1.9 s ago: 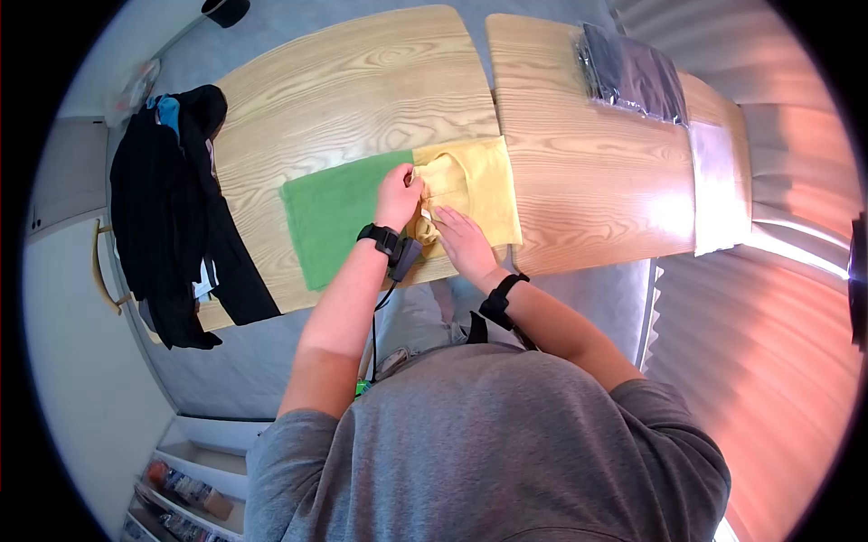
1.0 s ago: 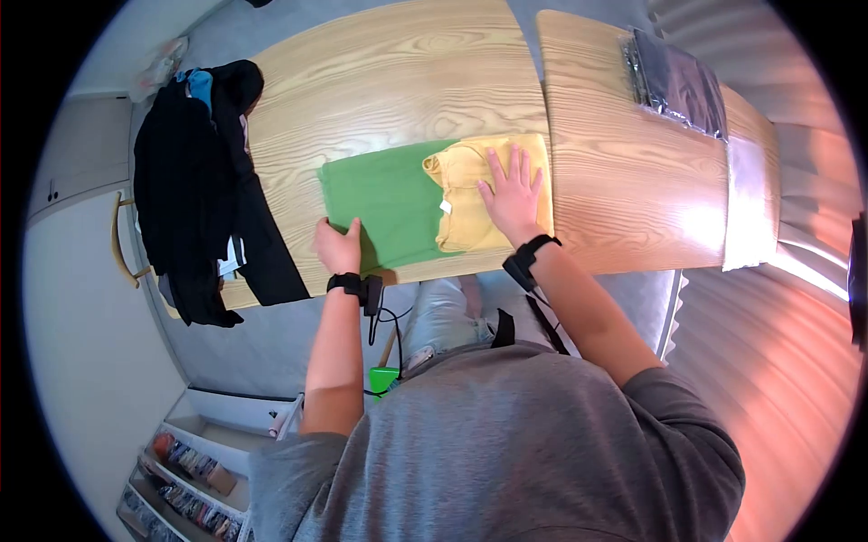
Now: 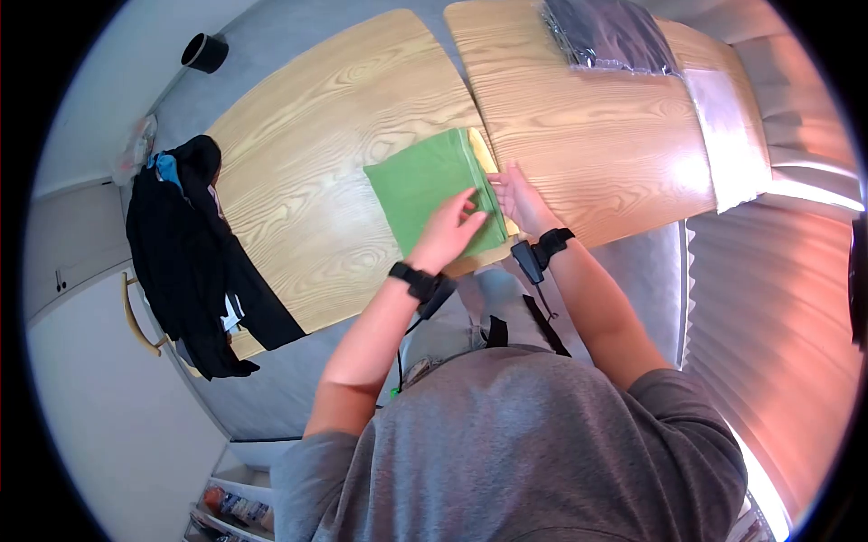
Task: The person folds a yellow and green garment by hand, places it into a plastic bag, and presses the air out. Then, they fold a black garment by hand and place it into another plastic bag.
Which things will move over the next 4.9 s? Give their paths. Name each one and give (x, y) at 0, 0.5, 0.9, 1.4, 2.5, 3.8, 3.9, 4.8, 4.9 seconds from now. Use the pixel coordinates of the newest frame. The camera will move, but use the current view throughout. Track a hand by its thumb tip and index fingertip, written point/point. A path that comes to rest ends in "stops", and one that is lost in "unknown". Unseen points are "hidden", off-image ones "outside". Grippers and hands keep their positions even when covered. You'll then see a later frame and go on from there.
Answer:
yellow and green garment: (437, 194) (440, 198) (450, 198) (425, 192) (425, 192) (425, 192) (425, 192) (516, 179) (550, 174)
clear plastic bag: (728, 138) (728, 138) (728, 138) (728, 138) (733, 132) (347, 220) (333, 215) (320, 191) (339, 190)
left hand: (483, 213)/(472, 186) (366, 169)/(360, 156) (413, 178)/(402, 154) (444, 216)/(442, 172) (426, 223)/(407, 195) (310, 248)/(306, 227) (295, 256)/(287, 238) (301, 231)/(290, 217) (312, 234)/(301, 217)
right hand: (505, 161)/(478, 174) (492, 182)/(492, 179) (495, 187)/(499, 185) (453, 177)/(456, 143) (717, 166)/(715, 168) (417, 163)/(422, 152) (451, 145)/(467, 131) (546, 169)/(543, 157) (571, 166)/(569, 151)

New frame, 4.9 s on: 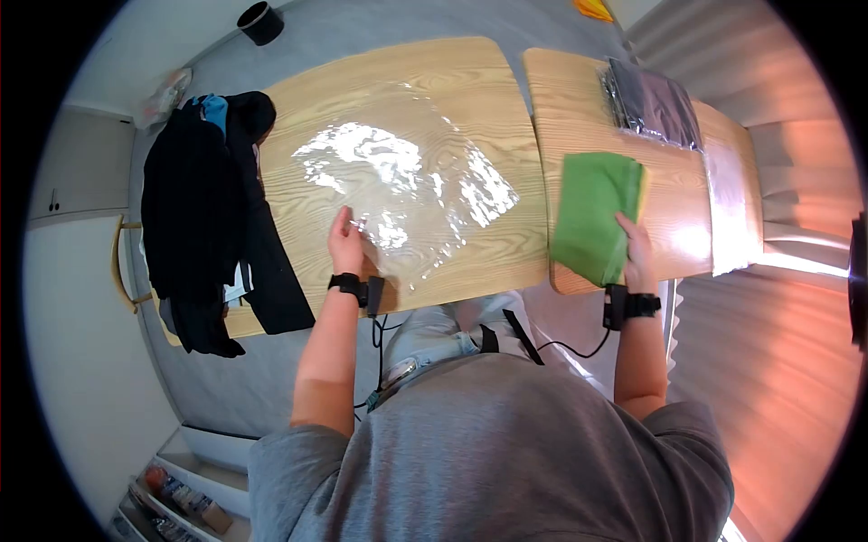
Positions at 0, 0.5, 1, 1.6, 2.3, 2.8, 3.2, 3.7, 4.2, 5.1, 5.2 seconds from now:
yellow and green garment: (597, 215) (609, 218) (575, 238) (565, 248) (561, 254) (504, 259) (488, 235) (466, 195) (431, 175) (390, 147) (389, 146)
clear plastic bag: (404, 184) (419, 172) (420, 165) (415, 161) (416, 162) (420, 154) (421, 154) (418, 159) (403, 160) (402, 173) (402, 174)
left hand: (354, 223)/(347, 204) (436, 265)/(443, 244) (437, 262)/(443, 235) (439, 257)/(437, 227) (432, 249)/(432, 225) (436, 241)/(444, 208) (435, 242)/(443, 208) (434, 246)/(442, 210) (483, 260)/(478, 240) (460, 305)/(451, 273) (460, 304)/(451, 272)
right hand: (618, 211)/(615, 200) (634, 220)/(632, 204) (603, 238)/(600, 219) (589, 247)/(586, 225) (588, 256)/(586, 232) (544, 257)/(535, 240) (528, 228)/(513, 226) (495, 210)/(486, 202) (457, 189)/(449, 183) (409, 161)/(394, 161) (406, 159)/(390, 162)

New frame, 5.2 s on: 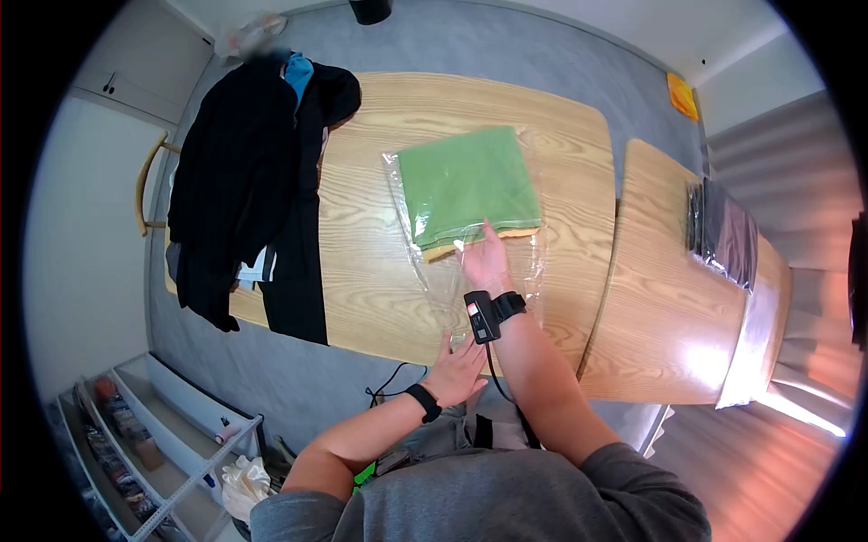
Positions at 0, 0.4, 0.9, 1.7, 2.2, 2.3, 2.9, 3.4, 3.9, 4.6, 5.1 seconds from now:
yellow and green garment: (468, 190) (468, 195) (468, 195) (468, 195) (468, 195) (478, 236) (477, 250) stops
clear plastic bag: (471, 224) (473, 239) (479, 228) (476, 268) (480, 240) (481, 241) (480, 253) (477, 245) stops
left hand: (483, 379)/(486, 345) (462, 386)/(469, 365) (412, 243)/(408, 250) (401, 309)/(422, 291) (405, 284)/(415, 292) (404, 278)/(413, 291) (407, 272)/(412, 294) (419, 278)/(412, 260) (465, 264)/(460, 222) unknown
right hand: (484, 214)/(465, 208) (514, 342)/(509, 347) (551, 235)/(553, 247) (553, 305)/(533, 289) (555, 287)/(552, 286) (556, 285)/(551, 286) (558, 286)/(567, 281) (468, 266)/(473, 236) (480, 261)/(479, 230) unknown

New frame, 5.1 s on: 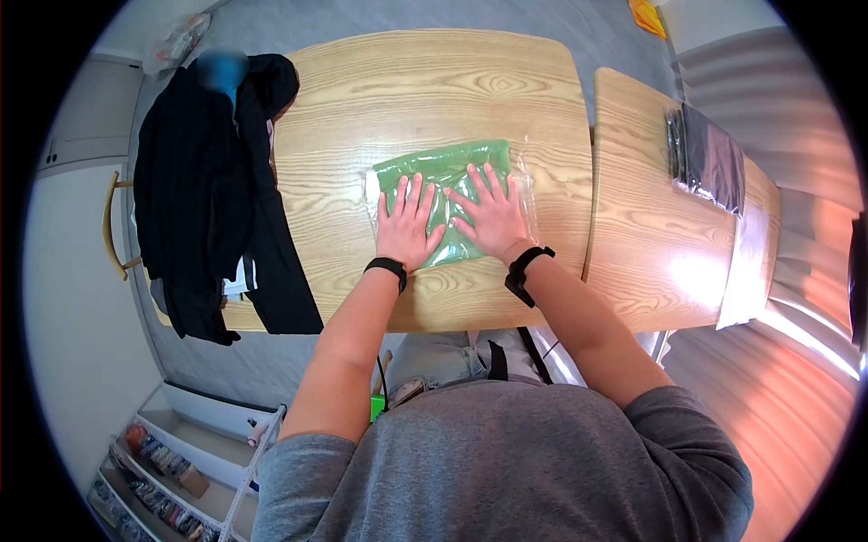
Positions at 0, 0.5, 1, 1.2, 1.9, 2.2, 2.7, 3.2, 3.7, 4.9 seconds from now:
yellow and green garment: (448, 203) (448, 203) (451, 205) (456, 212) (459, 214) (459, 214) (459, 214) (459, 214) (466, 213) (464, 280)
clear plastic bag: (450, 203) (450, 203) (451, 205) (457, 211) (460, 214) (460, 214) (460, 214) (460, 214) (465, 213) (463, 282)
left hand: (440, 223)/(430, 182) (431, 216)/(423, 177) (382, 262)/(381, 261) (385, 264)/(388, 275) (421, 251)/(411, 229) (455, 213)/(451, 176) (454, 212)/(448, 174) (454, 211)/(449, 174) (430, 203)/(432, 171) (377, 230)/(374, 247)

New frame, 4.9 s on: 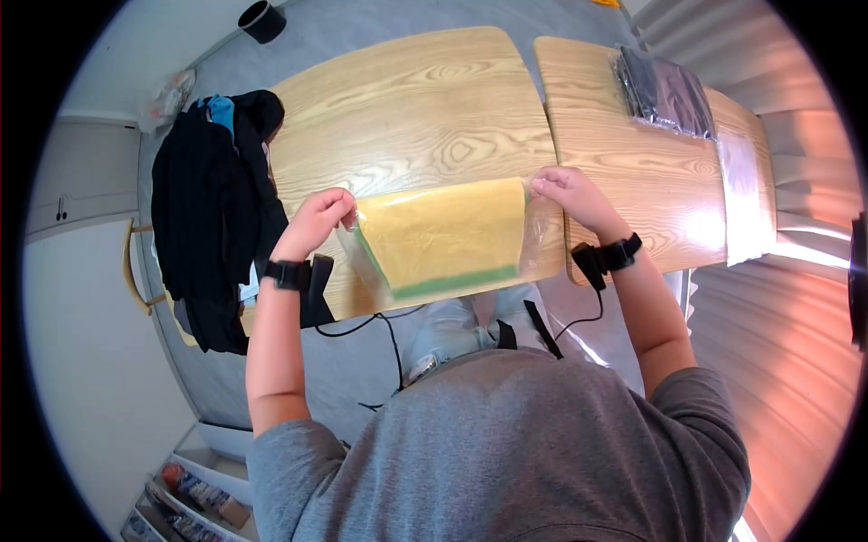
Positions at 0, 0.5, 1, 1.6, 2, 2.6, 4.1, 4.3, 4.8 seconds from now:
yellow and green garment: (442, 237) (443, 220) (443, 220) (443, 220) (443, 220) (443, 220) (557, 200) (656, 160) (669, 92)
clear plastic bag: (442, 240) (443, 220) (443, 220) (443, 220) (443, 220) (443, 220) (557, 200) (656, 160) (669, 92)
left hand: (352, 196)/(353, 211) (426, 217)/(423, 187) (432, 214)/(429, 182) (434, 214)/(430, 181) (434, 238)/(438, 207) (439, 243)/(438, 210) (478, 198)/(476, 203) (593, 143)/(589, 145) (630, 78)/(615, 70)
right hand: (534, 183)/(530, 188) (471, 205)/(469, 180) (444, 207)/(439, 179) (445, 207)/(438, 178) (454, 233)/(446, 206) (452, 233)/(446, 206) (621, 192)/(617, 194) (704, 170)/(697, 168) (710, 100)/(710, 100)

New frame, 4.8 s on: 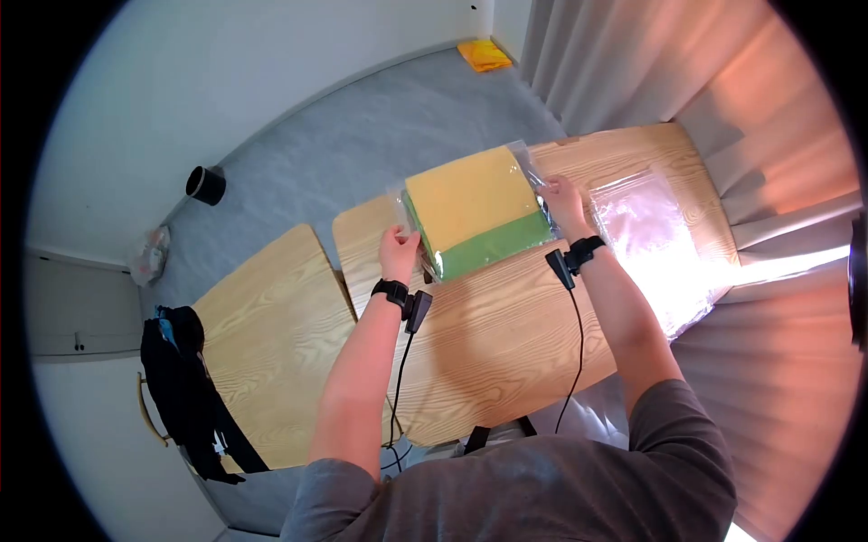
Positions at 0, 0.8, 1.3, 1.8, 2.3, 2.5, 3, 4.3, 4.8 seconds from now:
black long-sleeved top: (176, 396) (176, 396) (176, 396) (178, 395) (194, 401) (246, 430) (282, 480) (312, 354) (293, 378)
left hand: (415, 228)/(402, 223) (264, 378)/(256, 374) (214, 422)/(197, 422) (194, 375)/(185, 371) (247, 388)/(245, 382) (273, 446)/(272, 437) outside (287, 429)/(281, 406) (280, 455)/(270, 436)
right hand: (540, 182)/(547, 177) (512, 302)/(520, 318) (346, 401)/(365, 416) (374, 432)/(389, 441) (412, 442)/(427, 442) (411, 433)/(423, 426) (367, 396)/(360, 375) (385, 406)/(398, 399) (360, 424)/(364, 415)

